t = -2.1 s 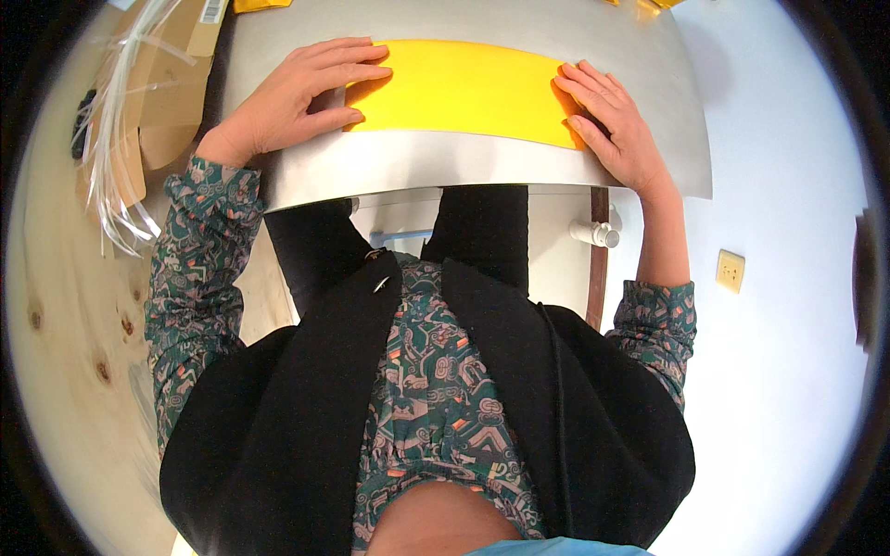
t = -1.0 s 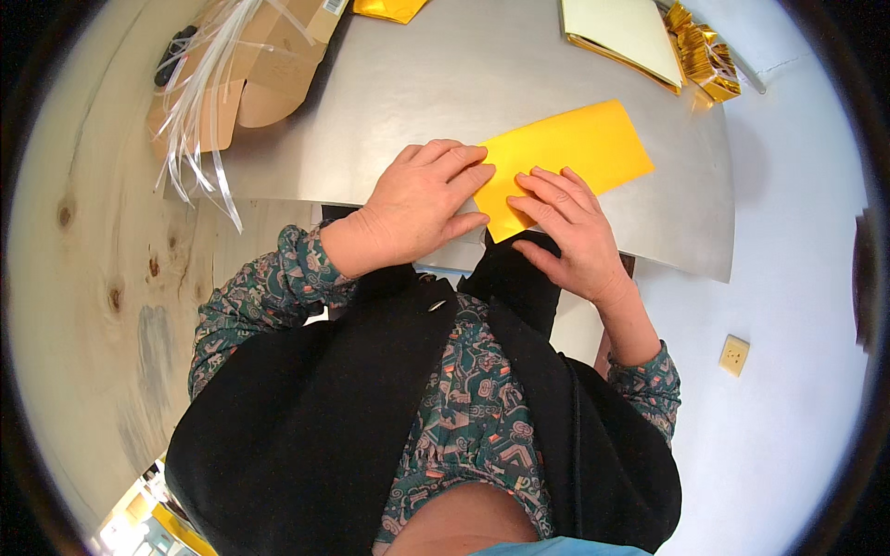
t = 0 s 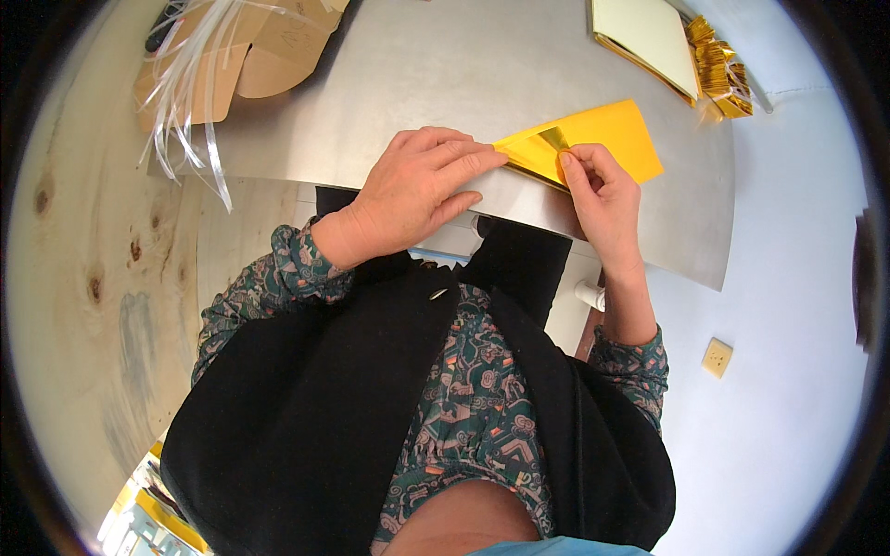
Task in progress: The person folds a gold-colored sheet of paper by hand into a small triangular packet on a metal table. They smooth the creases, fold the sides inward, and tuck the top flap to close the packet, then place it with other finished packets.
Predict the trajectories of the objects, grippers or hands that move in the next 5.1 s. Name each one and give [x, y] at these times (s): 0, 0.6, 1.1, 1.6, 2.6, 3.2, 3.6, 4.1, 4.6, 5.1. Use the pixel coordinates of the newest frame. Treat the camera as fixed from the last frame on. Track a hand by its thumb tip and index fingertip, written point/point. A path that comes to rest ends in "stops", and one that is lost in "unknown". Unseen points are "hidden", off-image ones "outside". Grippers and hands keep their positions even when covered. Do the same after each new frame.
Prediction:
gold paper sheet: [584, 139] [570, 141] [569, 142] [566, 142] [573, 137] [572, 136] [572, 136] [569, 136] [569, 141] [572, 145]
left hand: [471, 194]/[500, 154] [512, 241]/[534, 200] [505, 244]/[527, 193] [488, 251]/[520, 189] [472, 257]/[509, 192] [468, 259]/[507, 193] [467, 259]/[507, 190] [488, 237]/[505, 165] [490, 223]/[501, 163] [493, 222]/[517, 165]
right hand: [565, 159]/[568, 158] [566, 154]/[568, 156] [572, 152]/[573, 155] [569, 153]/[571, 156] [560, 154]/[562, 160] [554, 154]/[561, 161] [553, 154]/[561, 160] [553, 153]/[567, 155] [504, 186]/[510, 155] [554, 240]/[569, 192]

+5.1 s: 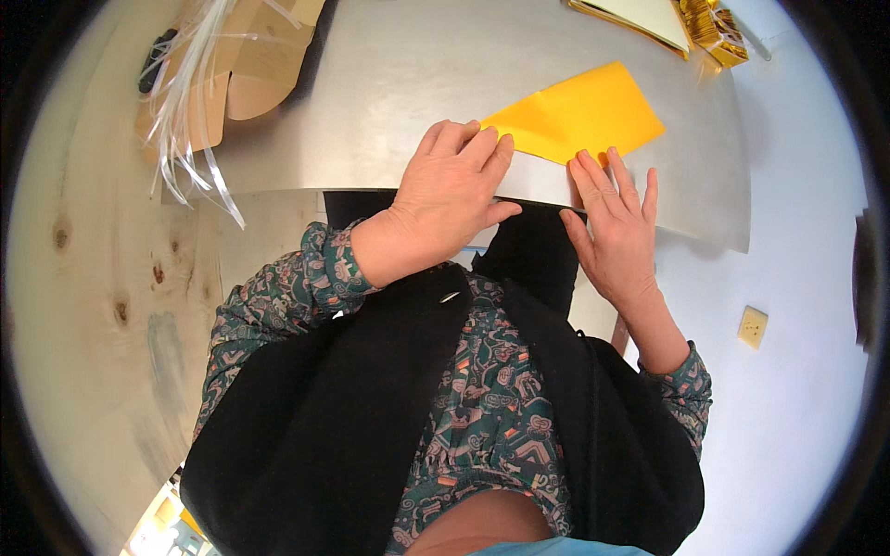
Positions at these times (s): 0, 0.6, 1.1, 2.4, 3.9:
gold paper sheet: [573, 117] [579, 115] [581, 111] [503, 115] [510, 130]
left hand: [507, 203]/[521, 143] [480, 194]/[504, 141] [463, 192]/[475, 131] [615, 220]/[637, 187] [434, 184]/[439, 158]
right hand: [570, 214]/[578, 165] [571, 206]/[579, 159] [562, 205]/[579, 159] [504, 114]/[539, 116] [534, 177]/[539, 161]

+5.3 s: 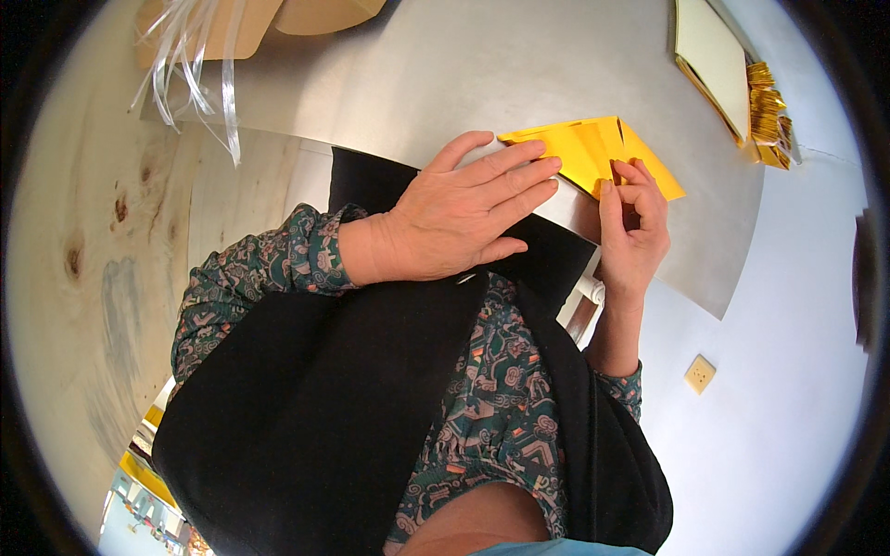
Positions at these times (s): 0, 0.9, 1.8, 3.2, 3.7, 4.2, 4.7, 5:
gold paper sheet: [592, 153] [596, 155] [601, 158] [604, 156] [600, 145] [598, 147] [610, 159] [592, 197]
left hand: [514, 243]/[549, 187] [514, 245]/[555, 187] [501, 244]/[552, 186] [518, 222]/[562, 168] [547, 239]/[590, 198] [542, 233]/[579, 186] [492, 184]/[521, 138] [488, 187]/[506, 176]

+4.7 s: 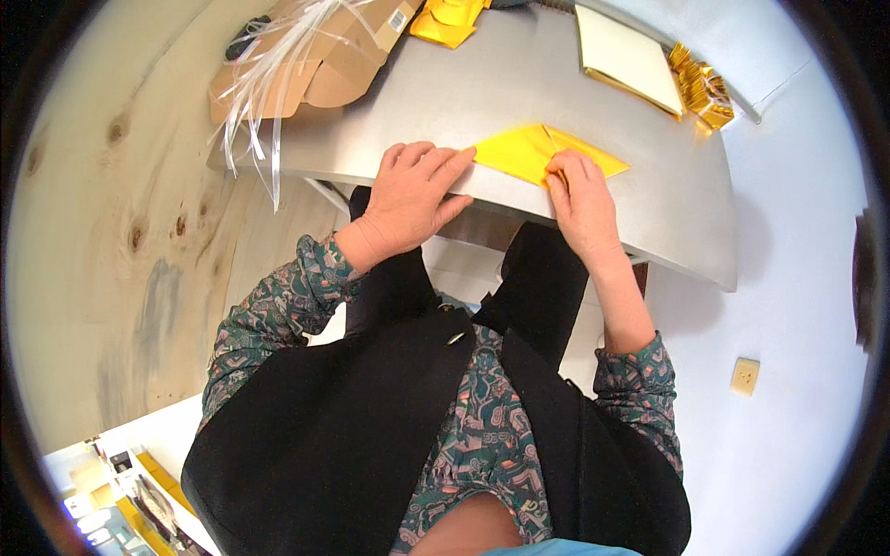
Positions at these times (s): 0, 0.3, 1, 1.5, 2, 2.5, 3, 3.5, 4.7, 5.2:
gold paper sheet: [545, 154] [537, 183] [559, 168] [555, 169] [551, 172] [554, 171] [558, 176] [558, 171] [555, 170] [548, 166]
left hand: [461, 199]/[471, 154] [456, 197]/[464, 181] [548, 181]/[545, 145] [552, 203]/[540, 146] [549, 203]/[539, 148] [556, 206]/[545, 149] [563, 202]/[564, 148] [518, 195]/[524, 153] [496, 186]/[506, 157] [503, 207]/[511, 171]
right hand: [550, 180]/[556, 169] [548, 216]/[551, 193] [576, 153]/[572, 129] [571, 227]/[574, 196] [633, 212]/[630, 191] [566, 164]/[566, 138] [571, 166]/[568, 139] [575, 165]/[570, 139] [582, 181]/[576, 150] [597, 184]/[590, 172]

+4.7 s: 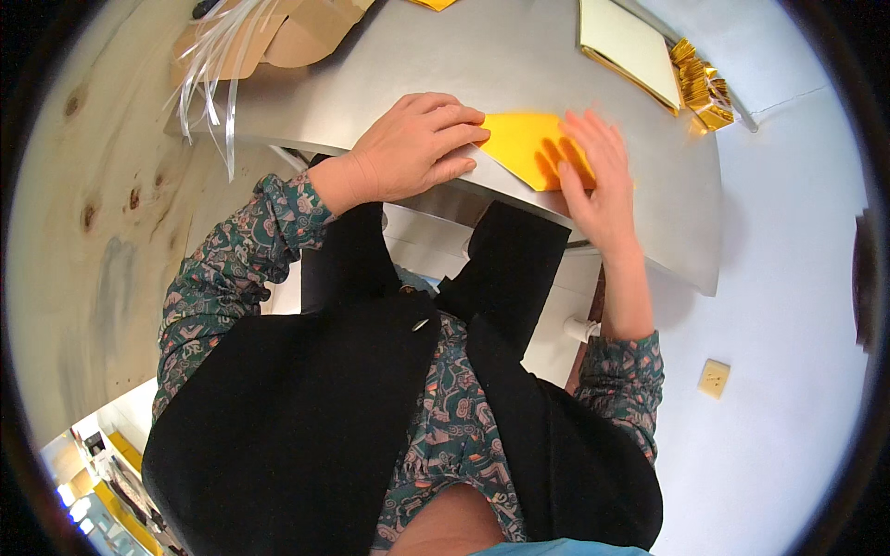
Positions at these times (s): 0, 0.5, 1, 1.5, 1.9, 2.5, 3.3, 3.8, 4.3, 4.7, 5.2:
gold paper sheet: [535, 149] [528, 144] [541, 130] [533, 134] [525, 138] [526, 138] [531, 139] [528, 139] stops
left hand: [468, 161]/[481, 130] [473, 184]/[486, 145] [507, 220]/[518, 177] [502, 197]/[510, 162] stops
right hand: [564, 163]/[561, 129] [580, 168]/[574, 155] [551, 113]/[553, 88] [533, 111]/[540, 86] [525, 111]/[534, 88] [523, 113]/[533, 90] [525, 114]/[534, 90] [526, 115]/[534, 91] [522, 116]/[533, 91] [520, 116]/[534, 90] [522, 125]/[532, 91]

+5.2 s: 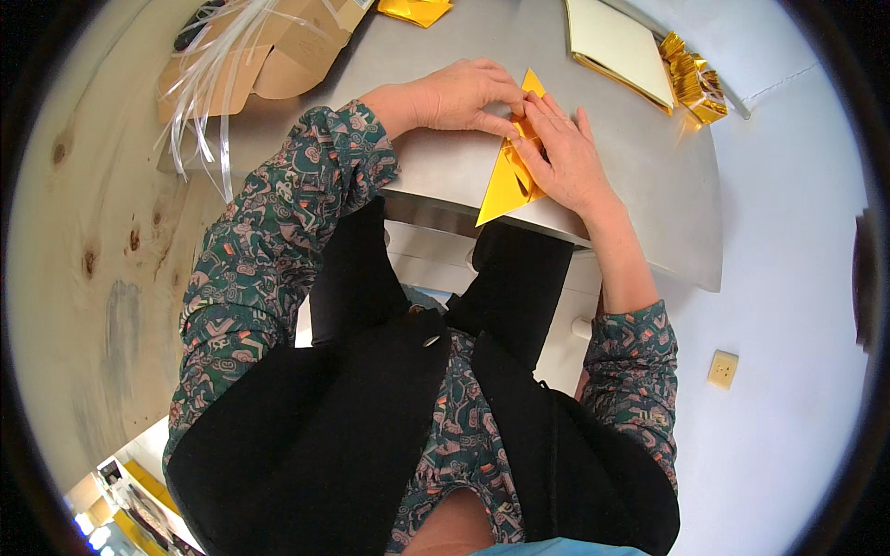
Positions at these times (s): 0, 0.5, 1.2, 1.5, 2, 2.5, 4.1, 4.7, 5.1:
gold paper sheet: [519, 150] [515, 150] [523, 147] [526, 147] [524, 145] [522, 147] [533, 161] [533, 172] [537, 170]
right hand: [515, 141]/[523, 104] [510, 146]/[526, 98] [527, 219]/[531, 171] [533, 234]/[537, 184] [541, 148]/[544, 120] [534, 109]/[530, 83] [532, 230]/[539, 199] [540, 228]/[545, 203] [541, 224]/[549, 204]

